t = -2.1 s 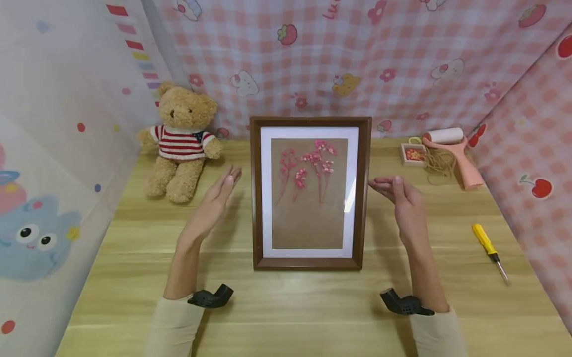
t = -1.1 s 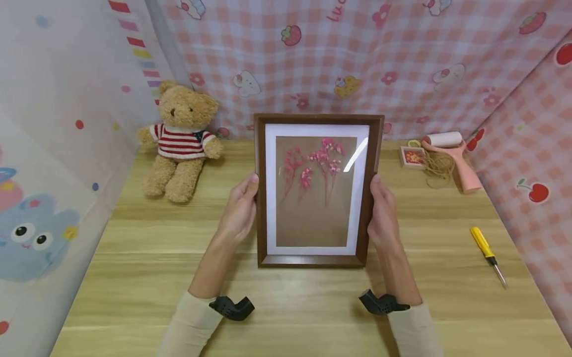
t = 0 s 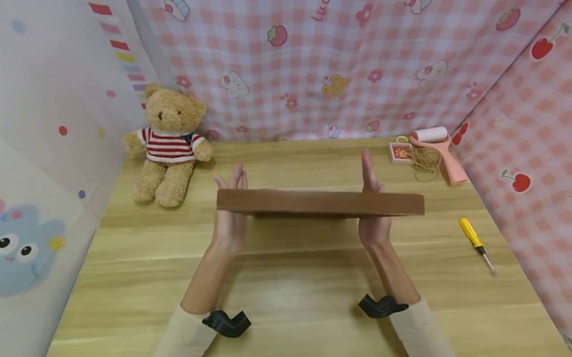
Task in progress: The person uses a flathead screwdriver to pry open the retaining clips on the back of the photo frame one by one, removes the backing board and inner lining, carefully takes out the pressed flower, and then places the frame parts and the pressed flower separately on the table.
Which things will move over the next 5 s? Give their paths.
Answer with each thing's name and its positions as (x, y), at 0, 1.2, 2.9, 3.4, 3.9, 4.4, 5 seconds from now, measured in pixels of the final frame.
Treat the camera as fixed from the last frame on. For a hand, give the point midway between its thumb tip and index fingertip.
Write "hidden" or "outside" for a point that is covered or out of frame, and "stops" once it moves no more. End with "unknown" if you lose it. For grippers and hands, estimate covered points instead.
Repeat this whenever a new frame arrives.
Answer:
brown wooden photo frame: (315, 205) (303, 246) (299, 240) stops
yellow-handled flathead screwdriver: (476, 242) (476, 242) (472, 233) (450, 209) (359, 201) (301, 206) (281, 204)
left hand: (230, 169) (239, 188) (261, 197) (259, 200) (259, 206) unknown
right hand: (367, 169) (344, 181) (463, 234) (436, 208) (354, 199) (297, 204) (276, 203)

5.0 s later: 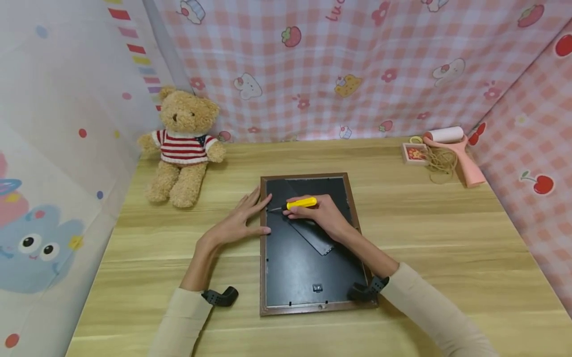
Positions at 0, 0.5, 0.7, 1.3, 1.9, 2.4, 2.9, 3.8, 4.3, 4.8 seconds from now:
yellow-handled flathead screwdriver: (295, 205) (289, 200) (284, 199) (285, 200) (270, 199) (301, 219) (308, 254) (295, 258) (279, 256) (278, 255)
right hand: (289, 204) (283, 202) (279, 202) (279, 201) (267, 204) (293, 218) (300, 249) (286, 255) (273, 253) (273, 253)

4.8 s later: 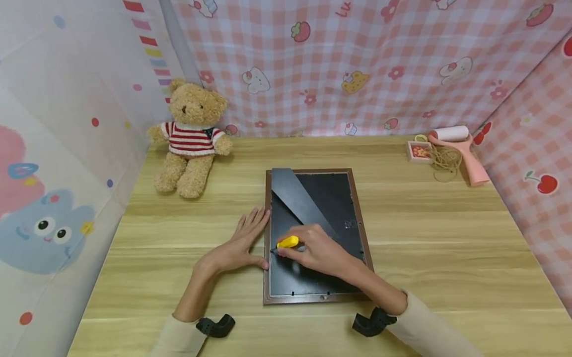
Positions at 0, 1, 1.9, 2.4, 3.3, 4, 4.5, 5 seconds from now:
brown wooden photo frame: (315, 234) (315, 234) (315, 228) (322, 217) (326, 208) (336, 213) stops
yellow-handled flathead screwdriver: (283, 245) (312, 196) (361, 167) (391, 179) (411, 211) (423, 245) (397, 208) (321, 190)
left hand: (270, 234) (270, 243) (267, 257) (259, 226) (269, 207) (279, 194) (278, 197) (275, 200)
right hand: (277, 245) (300, 200) (348, 172) (376, 182) (396, 211) (404, 241) (385, 195) (312, 188)

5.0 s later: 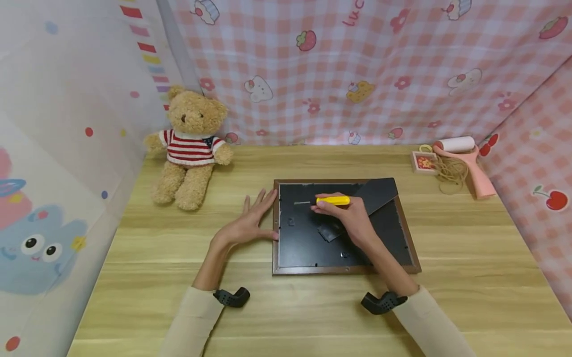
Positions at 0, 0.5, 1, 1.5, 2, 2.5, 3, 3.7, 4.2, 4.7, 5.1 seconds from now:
yellow-handled flathead screwdriver: (324, 201) (308, 198) (305, 195) (301, 195) (295, 192) (282, 188) (301, 191) (311, 224) (305, 223) (293, 219) (284, 220)
right hand: (316, 200) (300, 196) (296, 194) (293, 195) (288, 193) (279, 192) (293, 195) (302, 221) (296, 222) (284, 222) (279, 223)

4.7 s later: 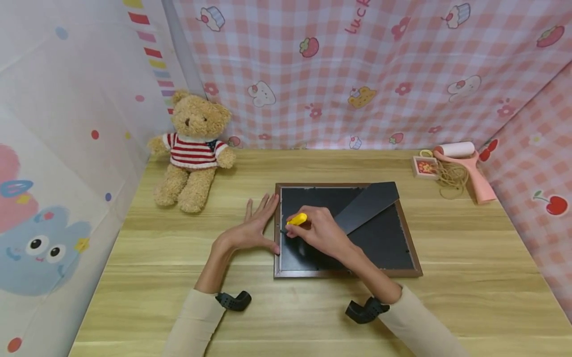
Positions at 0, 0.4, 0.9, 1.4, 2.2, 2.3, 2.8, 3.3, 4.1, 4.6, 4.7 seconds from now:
brown wooden photo frame: (343, 228) (343, 228) (343, 228) (343, 228) (335, 224) (335, 226) (335, 235) (335, 243) stops
yellow-handled flathead screwdriver: (295, 222) (286, 223) (376, 174) (406, 184) (413, 207) (415, 216) (418, 257) (392, 240) (348, 212) (333, 204) (331, 204)
right hand: (286, 224) (281, 226) (359, 176) (388, 184) (402, 212) (404, 221) (402, 262) unknown

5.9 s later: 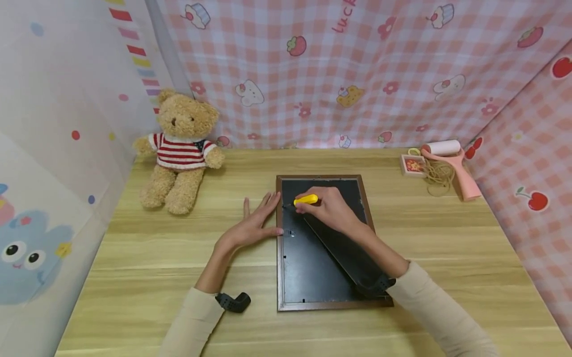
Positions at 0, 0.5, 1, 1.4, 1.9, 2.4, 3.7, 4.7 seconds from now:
yellow-handled flathead screwdriver: (301, 201) (302, 199) (289, 197) (286, 197) (306, 202) (323, 246) (312, 248) (297, 240)
left hand: (282, 209) (281, 209) (281, 209) (281, 209) (282, 214) (281, 231) stops
right hand: (295, 202) (295, 201) (284, 201) (280, 201) (299, 205) (315, 244) (304, 247) (290, 244)

